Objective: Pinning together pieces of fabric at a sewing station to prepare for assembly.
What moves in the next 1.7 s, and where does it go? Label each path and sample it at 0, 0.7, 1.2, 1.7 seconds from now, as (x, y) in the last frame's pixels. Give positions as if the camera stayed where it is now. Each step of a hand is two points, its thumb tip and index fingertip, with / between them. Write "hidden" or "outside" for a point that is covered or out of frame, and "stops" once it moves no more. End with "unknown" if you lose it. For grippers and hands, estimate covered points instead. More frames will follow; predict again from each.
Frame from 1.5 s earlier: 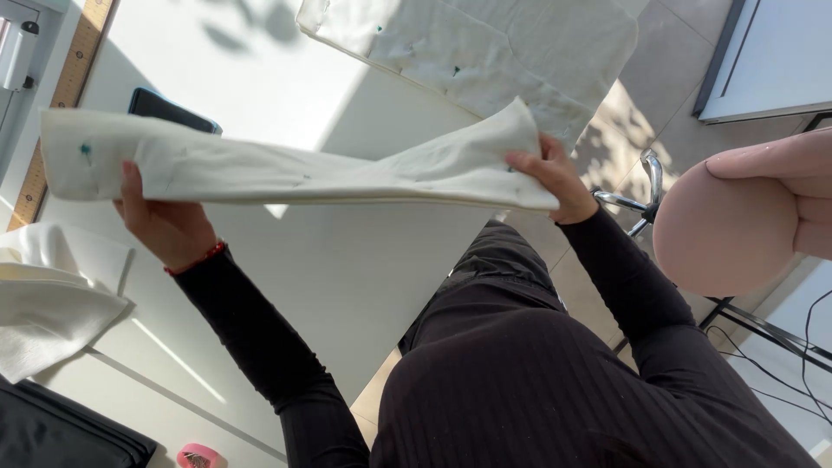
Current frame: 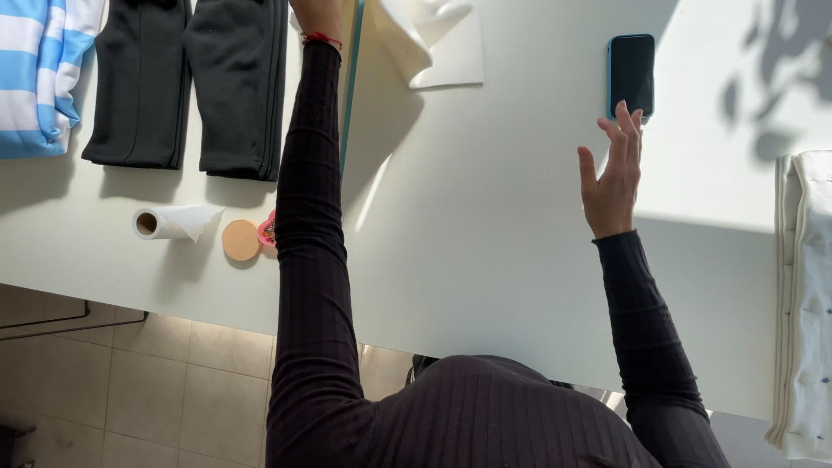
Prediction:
plain white fabric sheet: (426, 36) (450, 108) (573, 245) (563, 247)
right hand: (579, 145)/(600, 122) (656, 108)/(677, 83) (736, 335)/(735, 345) (639, 284)/(671, 265)

